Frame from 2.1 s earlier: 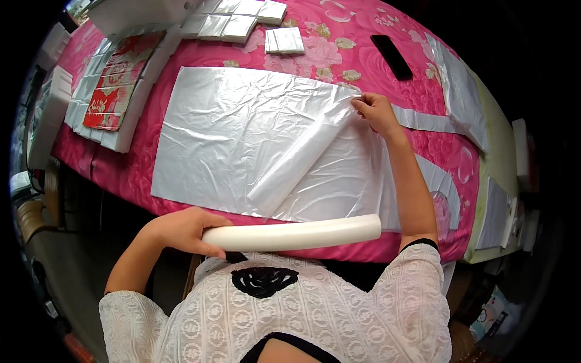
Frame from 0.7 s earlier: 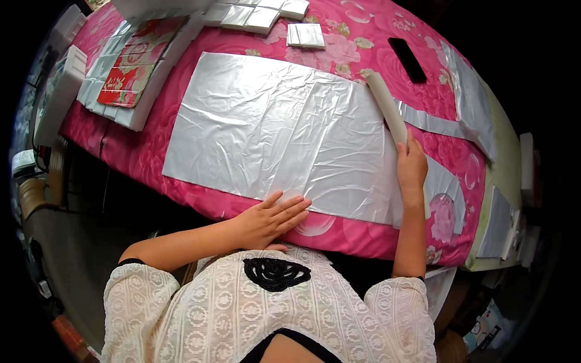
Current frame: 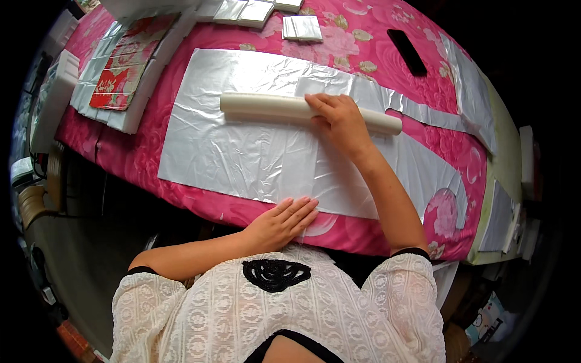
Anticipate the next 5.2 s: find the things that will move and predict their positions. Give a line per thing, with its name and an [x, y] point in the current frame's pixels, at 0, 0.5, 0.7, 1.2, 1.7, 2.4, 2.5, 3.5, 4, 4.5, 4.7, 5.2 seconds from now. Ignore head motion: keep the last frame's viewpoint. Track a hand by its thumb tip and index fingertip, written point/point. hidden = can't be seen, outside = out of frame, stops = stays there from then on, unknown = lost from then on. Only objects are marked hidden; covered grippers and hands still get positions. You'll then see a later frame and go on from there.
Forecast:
white plastic pipe: [311, 108] [315, 98] [315, 98] [315, 98] [315, 98] [316, 98] [316, 96] [313, 92] stops
thin translucent plastic sheet: [303, 154] [295, 188] [296, 206] [300, 199] [307, 132] [307, 134] [307, 134] [300, 185] [302, 162] [299, 158] stops
left hand: [294, 230]/[314, 211] [274, 240]/[284, 231] [277, 238]/[288, 230] [275, 195]/[295, 164] [300, 192]/[303, 154] [287, 171]/[294, 159] [287, 171]/[293, 160] [280, 220]/[294, 197] [286, 175]/[277, 138] [318, 189]/[311, 141] [321, 197]/[305, 140] [273, 194]/[278, 165]
right hand: [317, 118]/[308, 98] [318, 182]/[296, 163] [316, 197]/[297, 179] [316, 185]/[306, 176] [313, 150]/[314, 157] [313, 157]/[317, 128] [321, 150]/[321, 125] [311, 207]/[304, 196] [313, 172]/[315, 177] [312, 166]/[316, 178] [311, 169]/[315, 178] [302, 171]/[309, 151]

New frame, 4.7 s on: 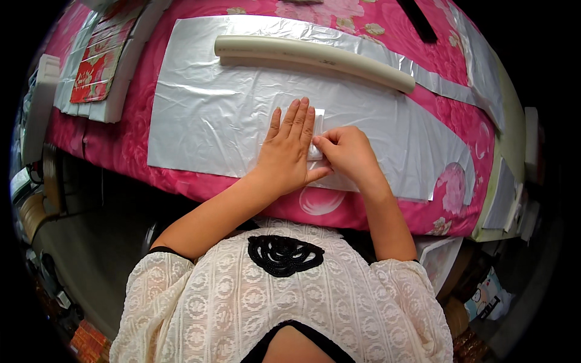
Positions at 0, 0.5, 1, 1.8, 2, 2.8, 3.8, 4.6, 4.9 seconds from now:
white plastic pipe: [318, 56] [318, 56] [318, 56] [318, 56] [318, 56] [339, 128] [390, 150] [381, 151] [382, 151]
thin translucent plastic sheet: [306, 134] [304, 134] [243, 192] outside stops
thin translucent plastic sheet: [262, 103] [262, 103] [262, 103] [262, 103] [262, 103] [262, 103] [312, 109] [318, 107] [318, 107]
left hand: [328, 171]/[309, 109] [276, 171]/[280, 139] [232, 211]/[235, 212] [237, 189]/[245, 168] [234, 185]/[238, 159] [346, 161]/[358, 115] [290, 117]/[287, 124] [281, 91]/[302, 69] [353, 155]/[362, 119]
right hand: [316, 140]/[320, 150] [306, 144]/[314, 121] [224, 215]/[212, 196] outside [327, 2]/outside [396, 147]/[400, 123] [348, 216]/[369, 192] [353, 218]/[359, 221] [355, 215]/[365, 218]

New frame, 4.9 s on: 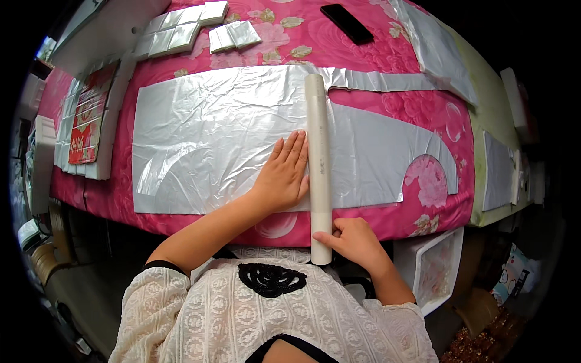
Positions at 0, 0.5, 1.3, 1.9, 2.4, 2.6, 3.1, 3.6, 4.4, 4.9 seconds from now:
white plastic pipe: [320, 165] [319, 161] [319, 161] [319, 161] [320, 164] [300, 162] [174, 175] [143, 180] [204, 167] [203, 205]
thin translucent plastic sheet: [238, 138] [242, 135] [240, 136] [239, 136] [212, 142] [210, 147] [161, 163] [137, 156] [205, 135] [212, 172]
right hand: [314, 232]/[332, 233] [339, 65]/[329, 68] [474, 73]/[474, 66] [130, 177]/[128, 152] [334, 188]/[326, 158] [299, 193]/[286, 161] [192, 174]/[175, 158] [132, 159]/[132, 121] [184, 162]/[199, 149] [254, 84]/[254, 87]

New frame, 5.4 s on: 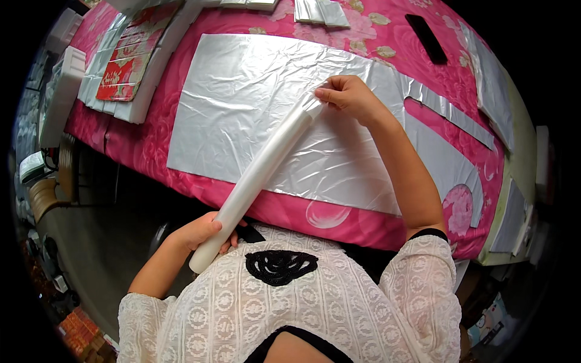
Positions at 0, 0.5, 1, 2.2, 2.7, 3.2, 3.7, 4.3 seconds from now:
white plastic pipe: [253, 181] [268, 225] [310, 150] [317, 167] [326, 70] [324, 79] stops
thin translucent plastic sheet: [280, 145] [335, 125] [315, 122] [308, 138] [303, 149] [298, 198] [303, 191] [314, 115]
left hand: [219, 226]/[243, 229] [219, 249]/[226, 236] [283, 220]/[305, 185] [292, 218]/[313, 197] [279, 227]/[299, 212] [281, 230]/[294, 201] [286, 173]/[296, 159] [308, 186]/[308, 141]
right hand: [318, 90]/[321, 95] [384, 71]/[382, 73] [338, 73]/[339, 76] [332, 177]/[319, 150] [335, 94]/[325, 68] [315, 177]/[303, 161] [322, 171]/[314, 157] [321, 149]/[331, 124]

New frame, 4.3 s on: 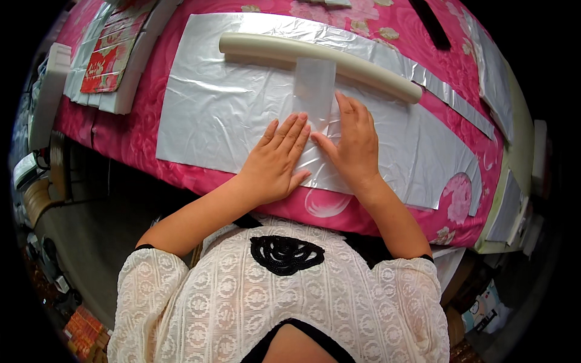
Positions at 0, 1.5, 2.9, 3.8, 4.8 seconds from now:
thin translucent plastic sheet: [313, 98] [306, 125] [233, 185] outside hidden
small stack of folded plastic sheets: [322, 2] [322, 2] [322, 2] outside [316, 135]
left hand: [306, 172]/[307, 125] [293, 134]/[274, 98] [234, 210]/[236, 204] outside [312, 145]/[304, 92]
right hand: [321, 134]/[332, 108] [319, 124]/[326, 142] [228, 212]/[212, 191] [323, 3]/[336, 5] [324, 149]/[325, 103]

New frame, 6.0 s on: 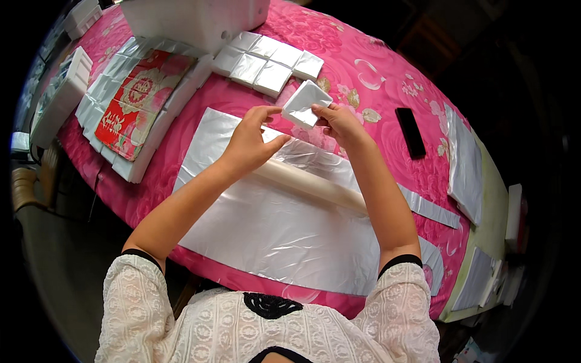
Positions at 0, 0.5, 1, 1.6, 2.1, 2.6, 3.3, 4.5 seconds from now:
white plastic pipe: [307, 184] [307, 184] [307, 184] [330, 245] [341, 253] [351, 264] [350, 266] [347, 257]
thin translucent plastic sheet: [281, 213] [281, 213] [281, 213] [281, 213] [329, 234] [302, 223] [300, 240] [294, 214]
small stack of folded plastic sheets: [307, 103] [299, 90] stops
left hand: [285, 137]/[278, 112] [285, 112]/[294, 105] [289, 139]/[300, 123] [331, 286]/[347, 255] [344, 286]/[356, 261] [288, 231]/[287, 229] [296, 241]/[288, 237] [248, 177]/[249, 158]
right hand: [310, 106]/[310, 110] [302, 91]/[303, 96] [324, 172]/[328, 148] [371, 260]/[380, 242] [432, 262]/[434, 262] [319, 305]/[328, 297] [312, 261]/[312, 259] [321, 313]/[331, 313]

